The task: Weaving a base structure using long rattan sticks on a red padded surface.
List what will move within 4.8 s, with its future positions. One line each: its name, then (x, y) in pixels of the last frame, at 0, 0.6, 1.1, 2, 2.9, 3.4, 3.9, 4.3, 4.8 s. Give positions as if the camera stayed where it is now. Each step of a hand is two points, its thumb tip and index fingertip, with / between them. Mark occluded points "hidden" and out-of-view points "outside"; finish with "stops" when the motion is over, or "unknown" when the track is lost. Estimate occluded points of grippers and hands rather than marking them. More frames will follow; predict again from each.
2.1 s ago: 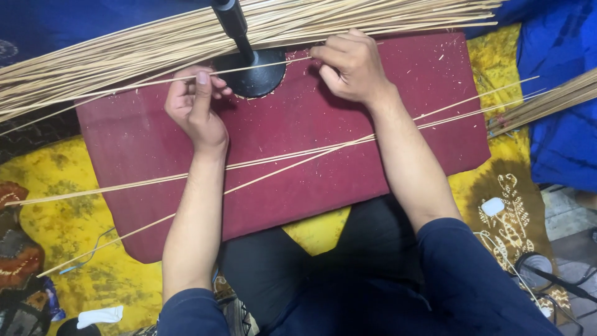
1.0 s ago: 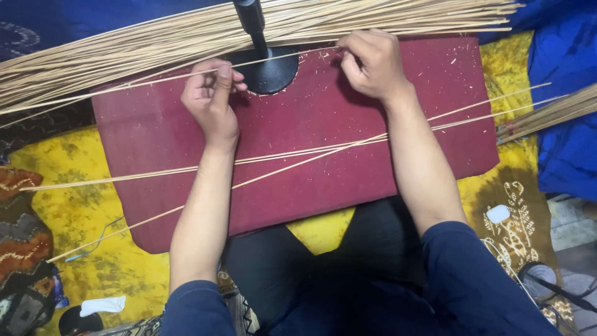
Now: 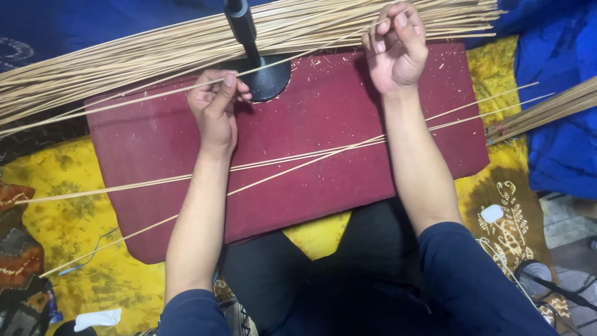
single rattan stick: (224, 79) (245, 78) (247, 92) (240, 94) (238, 82) (235, 85) (231, 93) stops
left hand: (232, 78)/(232, 74) (237, 80)/(237, 79) (264, 95)/(264, 88) (261, 93)/(260, 87) (245, 84)/(244, 79) (251, 85)/(250, 81) (259, 92)/(258, 84) stops
right hand: (399, 19)/(396, 14) (398, 34)/(404, 24) (357, 53)/(361, 46) (349, 48)/(354, 42) (441, 8)/(429, 9) (355, 39)/(356, 36) (354, 44)/(344, 52) (353, 45)/(344, 51) (352, 40)/(341, 48)

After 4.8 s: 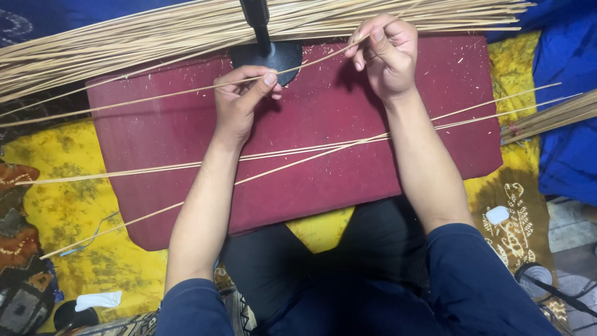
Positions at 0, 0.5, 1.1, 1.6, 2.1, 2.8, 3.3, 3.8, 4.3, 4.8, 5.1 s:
single rattan stick: (243, 81) (244, 69) (272, 59) (276, 64) (284, 65) (276, 68) (264, 56) (257, 42) (293, 108) (306, 142) (306, 139)
small bunch of rattan sticks: (297, 151) (297, 151) (297, 151) (297, 151) (297, 151) (297, 151) (297, 151) (297, 151) (297, 151) (290, 144) (290, 140)
left hand: (272, 80)/(273, 74) (253, 69)/(253, 63) (264, 75)/(265, 85) (262, 63)/(260, 64) (258, 63)/(261, 66) (260, 68)/(266, 65) (244, 63)/(250, 51) (184, 56)/(188, 41) (203, 133)/(207, 123) (238, 163)/(232, 151) (243, 160)/(236, 148)
right hand: (374, 30)/(361, 38) (350, 40)/(348, 67) (337, 35)/(325, 34) (322, 45)/(329, 36) (312, 53)/(313, 48) (326, 46)/(318, 49) (359, 38)/(346, 39) (366, 33)/(355, 31) (362, 94)/(361, 96) (359, 132)/(357, 121) (350, 137)/(345, 113)

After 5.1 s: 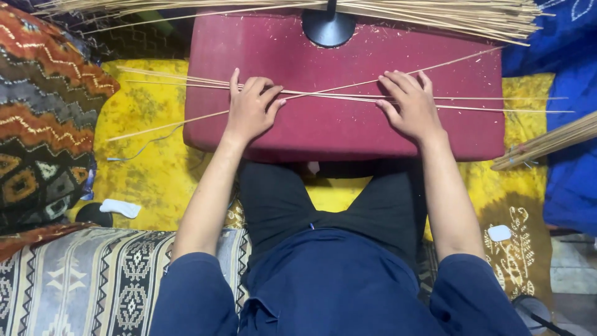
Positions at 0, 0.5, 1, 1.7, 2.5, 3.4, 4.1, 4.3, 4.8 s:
small bunch of rattan sticks: (326, 95) (330, 97) (330, 98) (331, 102) (325, 100) (333, 101) (341, 91) (345, 91) (366, 101)
left hand: (283, 101)/(281, 90) (278, 96)/(281, 96) (276, 95)/(281, 96) (271, 101)/(271, 86) (257, 98)/(261, 94) (256, 97)/(256, 96) (253, 102)/(250, 107) (253, 104)/(251, 109) (259, 105)/(256, 113)
right hand: (378, 102)/(379, 78) (386, 95)/(386, 97) (386, 100)/(385, 101) (384, 112)/(389, 94) (407, 106)/(402, 95) (409, 105)/(403, 100) (429, 95)/(434, 82) (421, 99)/(427, 87) (418, 92)/(410, 93)

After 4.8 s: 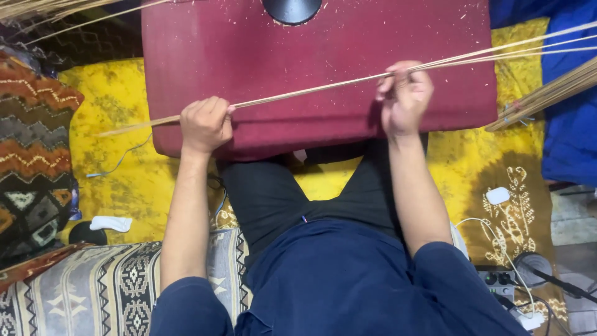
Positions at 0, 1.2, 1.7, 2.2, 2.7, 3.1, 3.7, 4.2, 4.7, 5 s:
small bunch of rattan sticks: (345, 83) (396, 59) (384, 35) (325, 24) (340, 20) (352, 28) (343, 31) (339, 36) (345, 37) (351, 34)
left hand: (226, 102)/(223, 111) (312, 86)/(305, 93) (283, 83)/(287, 94) (301, 71)/(316, 80) (316, 77)/(328, 56) (314, 92)/(325, 82) (314, 93)/(322, 83) (316, 93)/(320, 87) (312, 96)/(320, 89) (308, 95)/(316, 87)
right hand: (402, 69)/(394, 70) (332, 75)/(322, 79) (351, 49)/(341, 47) (302, 53)/(296, 48) (318, 64)/(310, 66) (324, 63)/(323, 61) (318, 81)/(312, 80) (317, 86)/(311, 81) stops

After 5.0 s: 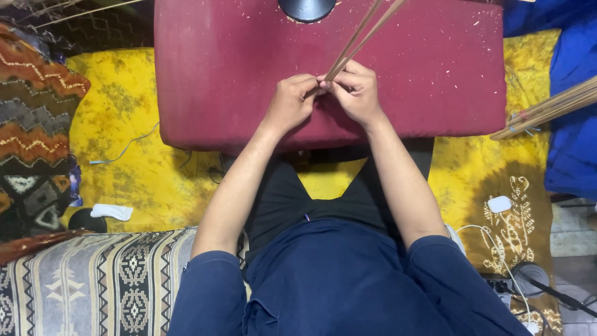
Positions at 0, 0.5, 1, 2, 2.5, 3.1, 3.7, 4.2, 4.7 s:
small bunch of rattan sticks: (362, 34) (463, 96) (437, 97) (355, 95) (347, 103) (335, 99) (324, 95) (326, 93) (322, 104)
left hand: (316, 93)/(325, 85) (292, 89)/(300, 80) (247, 88)/(259, 83) (199, 92)/(201, 86) (193, 108)/(199, 98) (193, 106)/(190, 92) (177, 99)/(170, 87) (172, 101)/(175, 93) (153, 108)/(164, 103)
right hand: (323, 84)/(319, 78) (317, 90)/(315, 83) (327, 90)/(325, 91) (384, 94)/(381, 94) (381, 103)/(378, 103) (383, 100)/(381, 97) (382, 97)/(380, 95) (382, 93)/(380, 91) (352, 103)/(350, 102)

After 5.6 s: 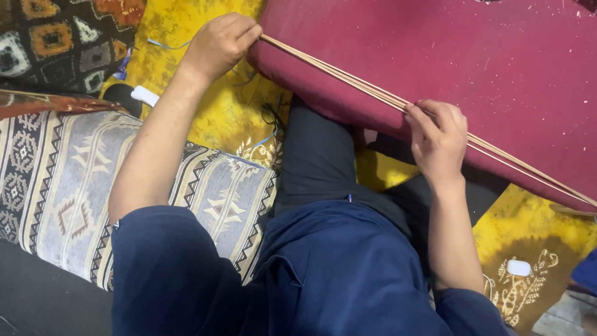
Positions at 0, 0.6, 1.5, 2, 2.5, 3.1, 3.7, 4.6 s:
small bunch of rattan sticks: (431, 119) (445, 126) (459, 126) (473, 136) (480, 143) (448, 129) (415, 113) (427, 115)
left hand: (248, 32)/(258, 26) (287, 51)/(298, 46) (387, 90)/(396, 97) (392, 95)/(399, 102) (392, 98)/(395, 102) (408, 106)/(417, 110) (411, 106)/(414, 108) (407, 107)/(416, 105)
right hand: (410, 116)/(410, 107) (412, 114)/(406, 105) (428, 109)/(422, 111) (487, 140)/(480, 144) (521, 158)/(513, 162) (480, 140)/(474, 144) (434, 118)/(427, 118) (559, 165)/(556, 165)

